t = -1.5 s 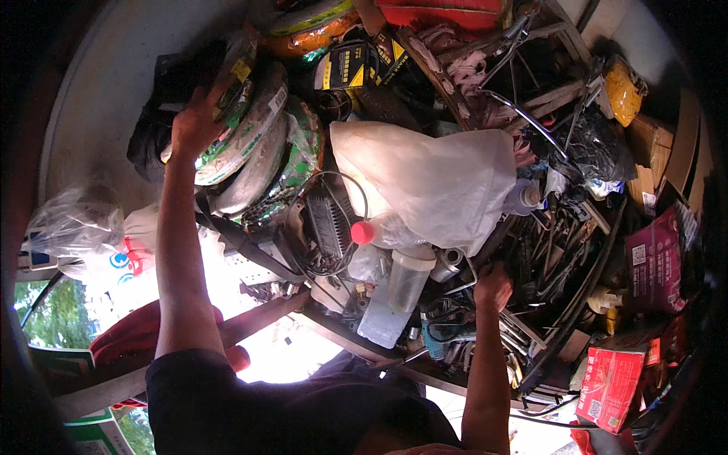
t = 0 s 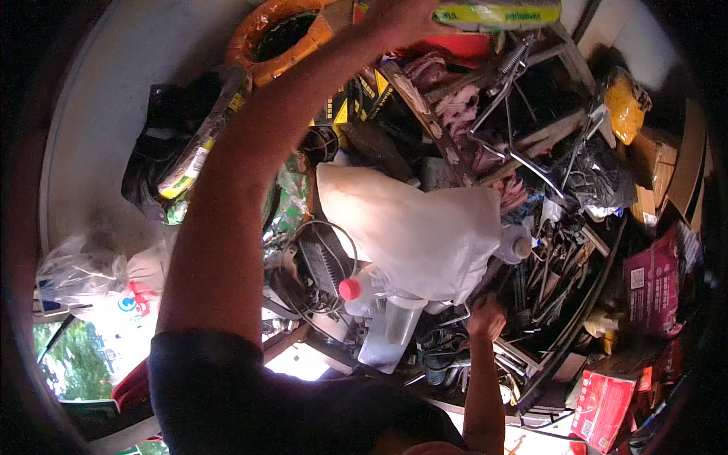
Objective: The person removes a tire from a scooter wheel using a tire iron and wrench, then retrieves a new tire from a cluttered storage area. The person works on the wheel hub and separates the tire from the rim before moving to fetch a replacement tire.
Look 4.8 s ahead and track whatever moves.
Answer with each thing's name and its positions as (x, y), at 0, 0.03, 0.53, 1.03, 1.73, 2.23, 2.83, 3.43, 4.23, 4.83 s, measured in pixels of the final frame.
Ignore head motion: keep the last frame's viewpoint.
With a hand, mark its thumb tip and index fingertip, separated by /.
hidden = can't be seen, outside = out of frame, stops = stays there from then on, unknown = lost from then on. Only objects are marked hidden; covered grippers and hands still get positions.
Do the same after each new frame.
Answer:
orange plastic-wrapped tire: (282, 36) (282, 36) (306, 28) (296, 27) (312, 32) (330, 40) (327, 59) (310, 121) (297, 421) (266, 438)
gray wrapped tire with yellow-green band: (478, 15) (492, 23) (472, 26) (472, 26) (472, 26) (472, 26) hidden hidden hidden hidden
left hand: (470, 35)/outside (478, 44)/outside (326, 74)/(322, 34) outside outside (345, 26)/outside outside outside outside/(290, 360) outside/(198, 441)
right hand: (487, 301)/(492, 305) (488, 302)/(493, 305) (485, 304)/(491, 307) (488, 302)/(491, 307) (486, 302)/(490, 306) (487, 302)/(491, 307) (488, 298)/(493, 305) (489, 286)/(494, 290) (452, 399)/(452, 392) (426, 445)/(425, 442)

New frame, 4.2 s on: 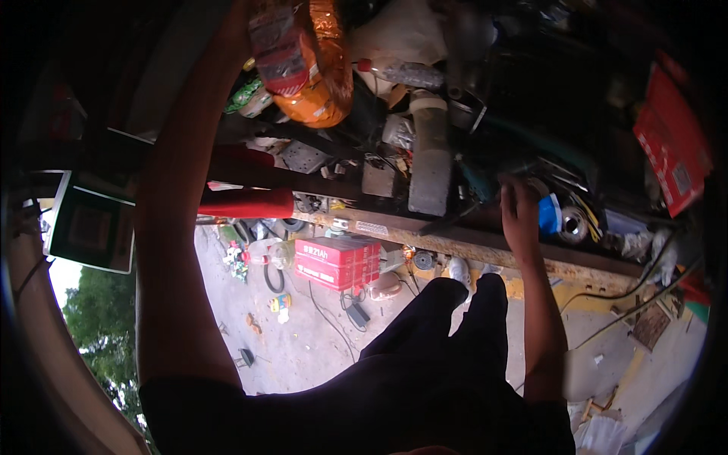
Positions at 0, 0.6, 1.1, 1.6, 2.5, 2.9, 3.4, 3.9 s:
orange plastic-wrapped tire: (303, 59) (281, 214) (326, 352) (350, 372) (412, 435) outside outside outside
black-handled scissors: hidden hidden hidden hidden (371, 382) (358, 445) (367, 448) (348, 450)
left hand: outside (178, 229)/(201, 190) (296, 380)/(309, 353) (354, 390)/(359, 381) outside/(408, 452) outside outside outside
right hand: (507, 190)/(502, 179) (516, 344)/(513, 340) (482, 219)/(480, 215) (481, 143)/(485, 131) (367, 348)/(371, 352) (357, 428)/(357, 423) (370, 439)/(371, 435) (350, 444)/(340, 435)

